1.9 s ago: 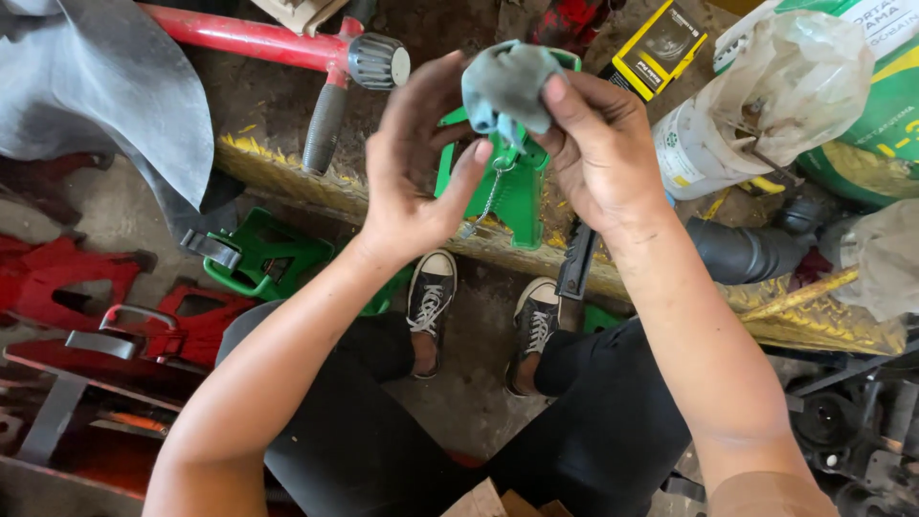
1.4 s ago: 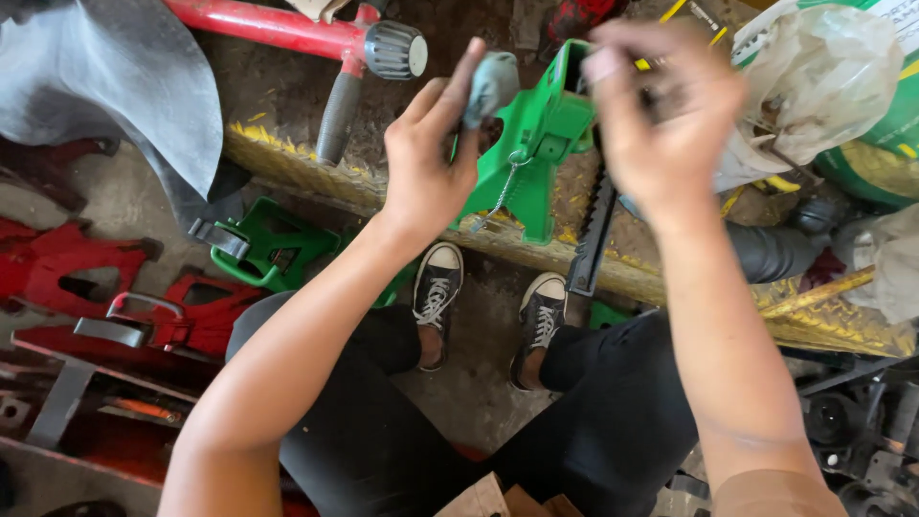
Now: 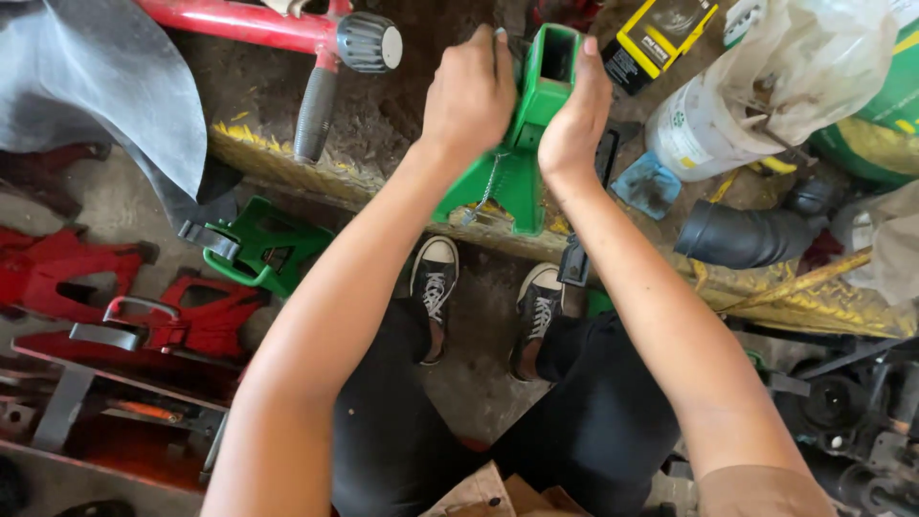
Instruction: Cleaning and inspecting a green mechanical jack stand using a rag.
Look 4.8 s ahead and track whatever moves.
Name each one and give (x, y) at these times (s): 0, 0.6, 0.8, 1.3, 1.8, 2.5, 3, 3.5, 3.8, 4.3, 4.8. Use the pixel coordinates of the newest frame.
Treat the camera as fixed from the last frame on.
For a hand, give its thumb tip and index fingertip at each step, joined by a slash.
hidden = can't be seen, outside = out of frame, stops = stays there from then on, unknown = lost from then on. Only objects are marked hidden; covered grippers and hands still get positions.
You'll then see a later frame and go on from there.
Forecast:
green jack stand base: (517, 141) (523, 140) (521, 138) (533, 139) (518, 136) (521, 128) (509, 138) (513, 114) (508, 111) (507, 134) (508, 133)
blue-grey rag: hidden (507, 85) (501, 84) (503, 50) (483, 74) (502, 97) (496, 85) (518, 131) (522, 134) (435, 65) (471, 157)
left hand: (508, 43)/(498, 50) (506, 47)/(503, 65) (492, 58)/(489, 71) (504, 52)/(499, 45) (489, 72)/(486, 60) (497, 135)/(518, 110) (489, 140)/(516, 117) (505, 174)/(528, 150) (506, 168)/(528, 144) (453, 95)/(455, 66) (478, 161)/(479, 140)
right hand: (589, 57)/(569, 46) (586, 42)/(548, 52) (587, 40)/(552, 51) (574, 49)/(553, 47) (582, 32)/(548, 39) (567, 39)/(545, 46) (550, 63)/(558, 33) (555, 63)/(553, 40) (571, 34)/(530, 42) (576, 37)/(534, 40) (586, 37)/(537, 42)

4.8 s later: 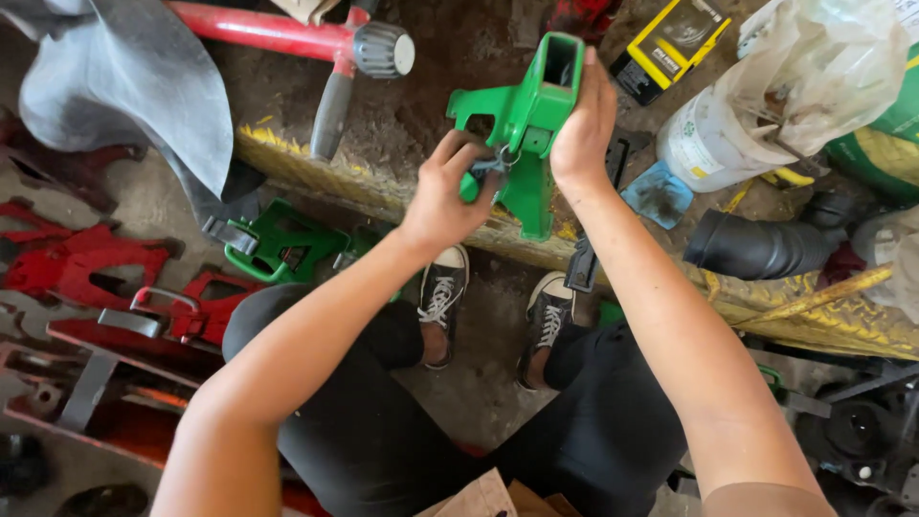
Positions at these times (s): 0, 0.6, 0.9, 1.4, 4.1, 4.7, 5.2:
green jack stand base: (517, 141) (521, 139) (514, 144) (515, 130) hidden (504, 85) (501, 95)
blue-grey rag: (485, 167) (512, 170) (508, 197) (495, 194) (510, 114) (521, 118) (446, 98)
left hand: (492, 171)/(492, 150) (498, 196)/(508, 174) (494, 217)/(504, 204) (479, 214)/(491, 199) (500, 147)/(513, 130) (509, 149)/(522, 125) (449, 120)/(446, 93)
right hand: (597, 53)/(550, 60) (593, 54)/(553, 64) (538, 92)/(547, 60) (566, 42)/(564, 27) unknown

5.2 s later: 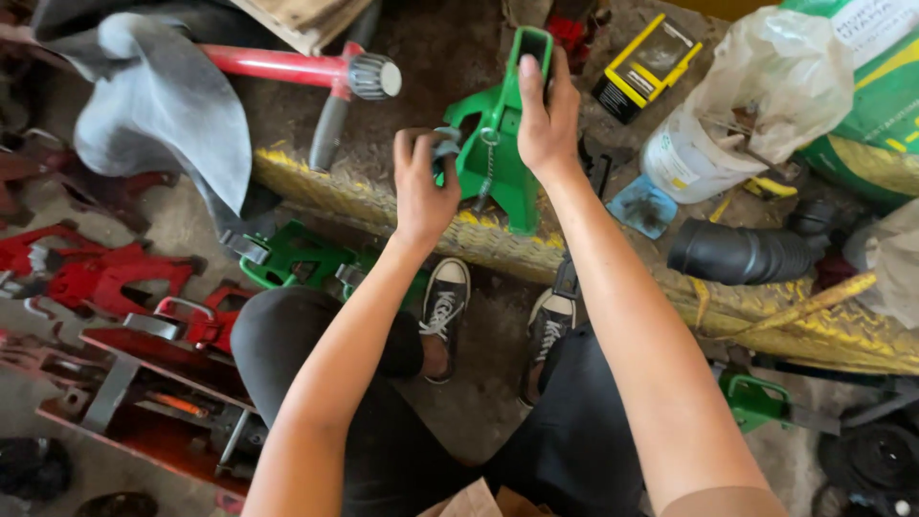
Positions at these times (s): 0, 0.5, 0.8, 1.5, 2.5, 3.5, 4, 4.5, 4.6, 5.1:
green jack stand base: (497, 141) (486, 143) (489, 157) (493, 151) (501, 144) (512, 131) (508, 135) (503, 139) (497, 143) (484, 145)
blue-grey rag: (445, 144) (439, 127) (480, 124) (470, 106) (488, 186) (477, 230) (415, 184) (399, 147) (396, 146) (406, 152)
left hand: (448, 164)/(445, 140) (439, 121)/(431, 117) (477, 146)/(480, 114) (469, 127)/(474, 95) (487, 199)/(499, 173) (477, 242)/(482, 212) (428, 204)/(433, 179) (399, 174)/(399, 144) (395, 177)/(394, 142) (412, 170)/(408, 141)
right hand: (526, 63)/(526, 54) (509, 81)/(531, 36) (537, 107)/(536, 44) (554, 83)/(540, 30) (565, 76)/(552, 29) (597, 54)/(589, 67) unknown

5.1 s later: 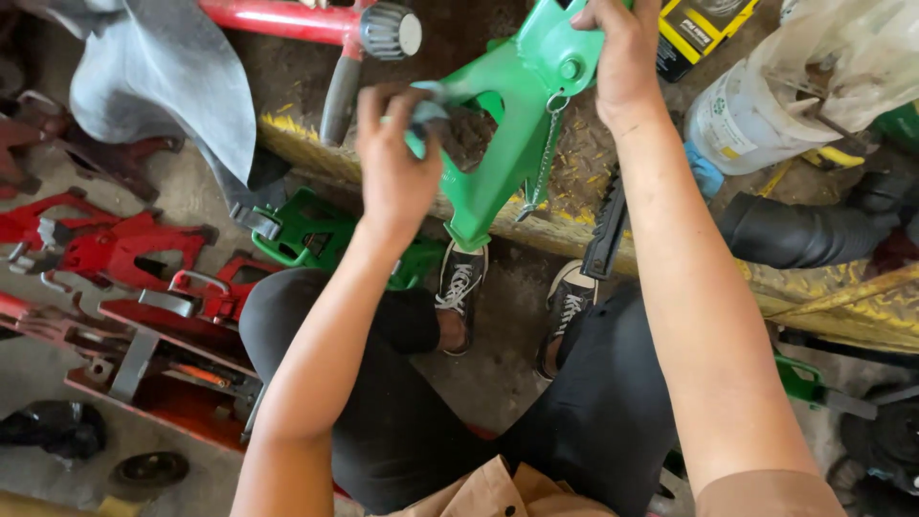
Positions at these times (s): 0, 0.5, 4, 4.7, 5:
green jack stand base: (517, 98) (524, 120) (504, 126) (469, 151) (487, 152)
blue-grey rag: (428, 109) (522, 66) (527, 67) (444, 73) (448, 55)
left hand: (435, 130)/(430, 97) (509, 102)/(522, 56) (530, 73)/(526, 47) (459, 83)/(445, 53) (452, 53)/(441, 34)
right hand: (585, 14)/outside (584, 24)/outside (604, 10)/outside (466, 98)/(463, 52) (493, 78)/(508, 35)

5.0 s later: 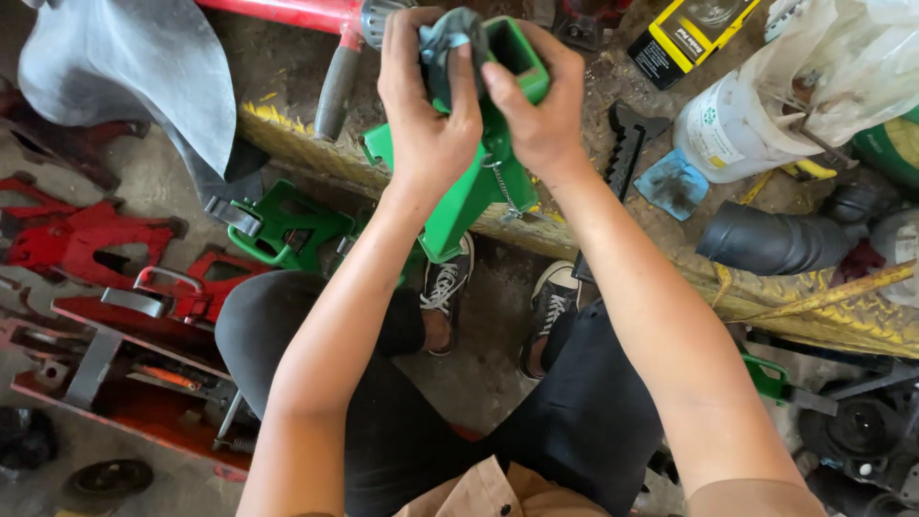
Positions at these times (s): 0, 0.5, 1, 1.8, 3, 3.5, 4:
green jack stand base: (481, 151) (653, 139) (597, 154) (552, 158) (590, 168) stops
blue-grey rag: (452, 49) (432, 37) (464, 121) hidden (510, 142) (506, 131) hidden
left hand: (457, 47)/(448, 26) (418, 9)/outside (470, 139)/(475, 114) (487, 131)/(489, 110) (538, 112)/(530, 87) (565, 94)/(546, 94) (536, 75)/(529, 90)
right hand: (494, 76)/(507, 33) (836, 24)/(756, 7) (725, 41)/(670, 39) (611, 87)/(580, 80) unknown

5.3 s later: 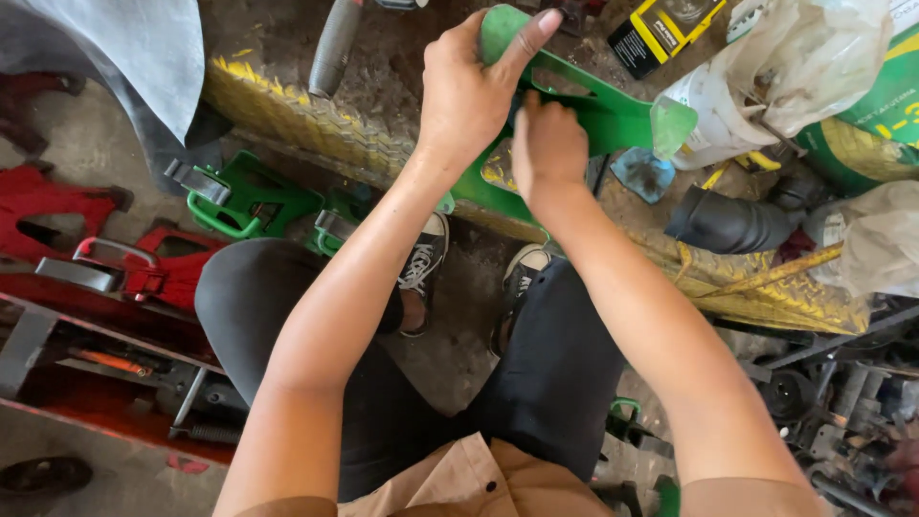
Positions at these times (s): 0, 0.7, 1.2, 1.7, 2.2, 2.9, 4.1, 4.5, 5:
green jack stand base: (586, 122) (579, 132) (586, 131) (565, 109) (575, 124) (569, 129) (606, 125) (568, 132) (568, 133)
blue-grey rag: (517, 108) hidden hidden (528, 124) (532, 152) (538, 198) hidden (600, 126) hidden
left hand: (547, 23)/(524, 35) (565, 36)/(530, 36) (564, 37)/(527, 31) (551, 33)/(515, 29) (552, 37)/(522, 31) (553, 38)/(517, 28) (579, 46)/(538, 42) (587, 46)/(537, 36) (593, 43)/(538, 40)
right hand: (531, 119)/(534, 112) (518, 115)/(529, 109) (519, 116)/(521, 114) (539, 135)/(535, 131) (518, 135)/(514, 123) (550, 213)/(529, 198) (553, 168)/(557, 161) (611, 169)/(617, 164) (621, 168)/(643, 167)

